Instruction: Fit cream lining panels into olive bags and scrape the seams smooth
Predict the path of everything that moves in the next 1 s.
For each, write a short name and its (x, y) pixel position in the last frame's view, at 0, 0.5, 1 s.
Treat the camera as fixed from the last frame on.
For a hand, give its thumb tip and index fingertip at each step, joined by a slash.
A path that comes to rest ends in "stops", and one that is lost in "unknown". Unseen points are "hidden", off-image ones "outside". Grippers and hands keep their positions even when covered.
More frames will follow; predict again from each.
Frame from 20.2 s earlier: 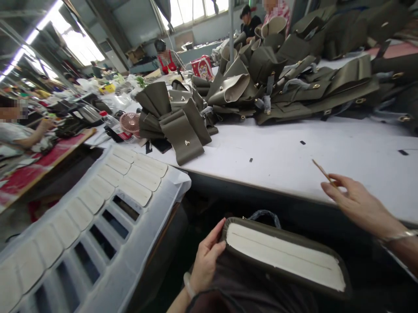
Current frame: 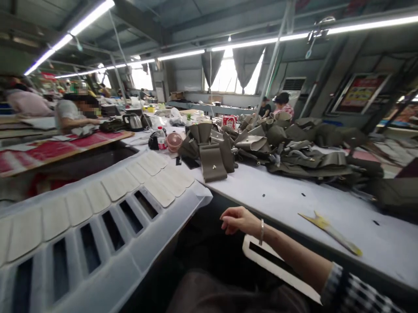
olive bag with gold clasp flap: (215, 162) (215, 162) (229, 157)
right hand: (220, 219)/(220, 220) (238, 175)/(239, 177) (244, 153)/(243, 159)

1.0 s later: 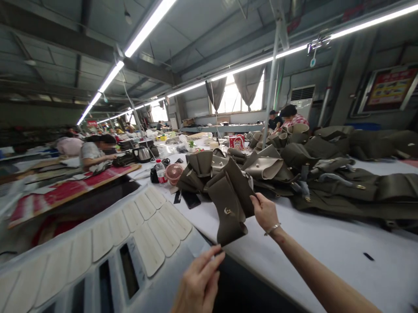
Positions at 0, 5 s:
olive bag with gold clasp flap: (231, 200) outside
left hand: (217, 277)/(227, 256) outside

